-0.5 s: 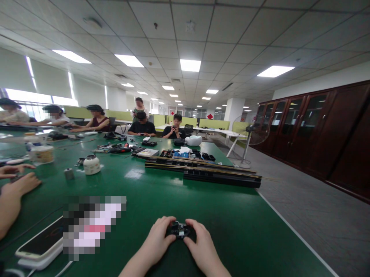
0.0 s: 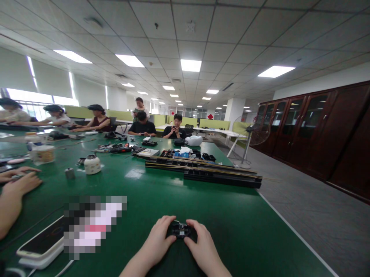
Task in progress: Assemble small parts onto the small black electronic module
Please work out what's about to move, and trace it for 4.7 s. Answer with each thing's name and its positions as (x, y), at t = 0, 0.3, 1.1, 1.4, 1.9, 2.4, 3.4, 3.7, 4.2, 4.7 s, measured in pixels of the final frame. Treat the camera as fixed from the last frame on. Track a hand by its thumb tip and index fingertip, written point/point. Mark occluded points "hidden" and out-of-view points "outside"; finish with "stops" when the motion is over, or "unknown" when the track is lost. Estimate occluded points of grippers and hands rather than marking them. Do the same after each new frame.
right hand: (189, 240)/(186, 223) (189, 239)/(186, 222) (189, 238)/(187, 221) (189, 238)/(186, 222) (189, 235)/(183, 224) (184, 241)/(180, 231) (185, 240)/(181, 232) (185, 240)/(181, 231) (185, 240)/(181, 231) (189, 230)/(185, 224)

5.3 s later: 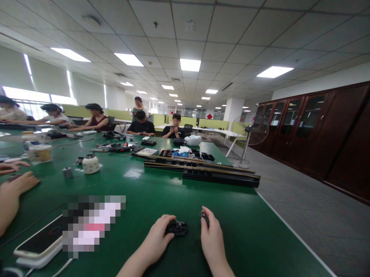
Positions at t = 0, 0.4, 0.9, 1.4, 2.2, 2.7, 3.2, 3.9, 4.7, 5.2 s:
black electronic module: (177, 229) (176, 229) (176, 229) (176, 228) (175, 228) (175, 229) (178, 229) (179, 225) (178, 222) (179, 221)
small dark metallic part: (203, 214) (208, 211) (196, 221) hidden hidden hidden hidden hidden hidden hidden
left hand: (170, 236)/(177, 219) (170, 236)/(176, 219) (170, 236)/(177, 219) (169, 237)/(177, 221) (171, 235)/(178, 221) (171, 236)/(178, 220) (170, 236)/(178, 220) (181, 225)/(178, 215) (175, 216)/(177, 214) (175, 214)/(176, 214)
right hand: (204, 217)/(202, 208) (209, 214)/(208, 206) (198, 223)/(195, 216) (183, 230)/(178, 224) (183, 237)/(176, 228) (184, 237)/(178, 229) (187, 237)/(181, 219) (185, 233)/(183, 215) (186, 228)/(185, 214) (186, 229)/(185, 215)

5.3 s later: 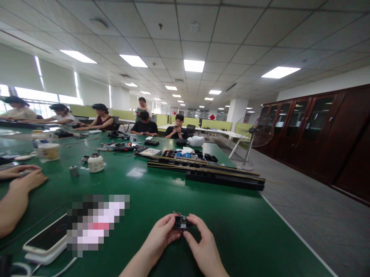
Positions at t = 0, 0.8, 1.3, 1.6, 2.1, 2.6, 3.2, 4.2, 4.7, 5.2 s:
small dark metallic part: hidden hidden hidden hidden hidden hidden hidden (214, 214) (215, 212) (192, 223)
left hand: (178, 216)/(179, 216) (181, 225)/(178, 208) (181, 228)/(180, 209) (181, 228)/(179, 209) (180, 227)/(180, 210) (181, 227)/(180, 212) (182, 227)/(180, 212) (179, 223)/(176, 209) (179, 224)/(176, 209) (182, 226)/(179, 211)
right hand: (188, 233)/(186, 219) (188, 230)/(185, 222) (189, 230)/(186, 222) (188, 230)/(186, 222) (189, 230)/(186, 222) (189, 230)/(186, 222) (190, 229)/(186, 222) (214, 215)/(216, 208) (215, 215)/(216, 207) (193, 228)/(191, 220)

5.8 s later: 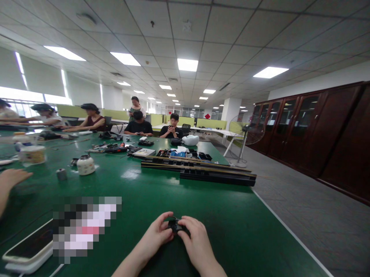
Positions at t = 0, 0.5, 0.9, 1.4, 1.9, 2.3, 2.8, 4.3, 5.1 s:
left hand: (175, 231)/(175, 215) (173, 231)/(173, 217) (174, 230)/(173, 218) (167, 235)/(171, 218) (166, 238)/(172, 222) (166, 239)/(171, 221) (164, 240)/(170, 224) (165, 238)/(171, 221) (165, 238)/(171, 221)
right hand: (182, 232)/(177, 225) (181, 234)/(175, 228) (182, 236)/(175, 225) (183, 238)/(178, 220) (183, 239)/(178, 221) (184, 238)/(178, 223) (182, 240)/(177, 224) (182, 229)/(178, 223) (205, 213)/(205, 206)

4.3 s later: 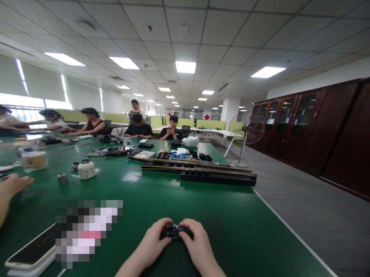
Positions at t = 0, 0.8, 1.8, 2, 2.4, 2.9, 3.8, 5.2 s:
small dark metallic part: hidden (206, 213) (183, 229) hidden hidden hidden hidden hidden
right hand: (183, 232)/(179, 226) (206, 214)/(206, 208) (184, 232)/(181, 225) (179, 234)/(175, 228) (178, 239)/(174, 233) (177, 240)/(173, 235) (182, 232)/(178, 224) (179, 238)/(175, 234)

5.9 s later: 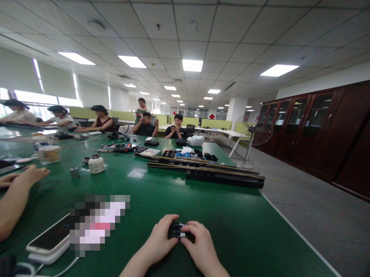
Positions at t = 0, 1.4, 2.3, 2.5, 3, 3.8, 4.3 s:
small dark metallic part: hidden (213, 211) (202, 220) (188, 228) hidden hidden hidden
left hand: (173, 238)/(180, 220) (172, 237)/(179, 220) (171, 237)/(179, 220) (171, 237)/(179, 221) (171, 237)/(179, 221) (171, 235)/(179, 218) (174, 232)/(180, 211)
right hand: (184, 239)/(180, 232) (212, 214)/(212, 207) (203, 223)/(201, 217) (190, 232)/(186, 224) (183, 232)/(180, 225) (185, 237)/(179, 229) (187, 230)/(181, 225)

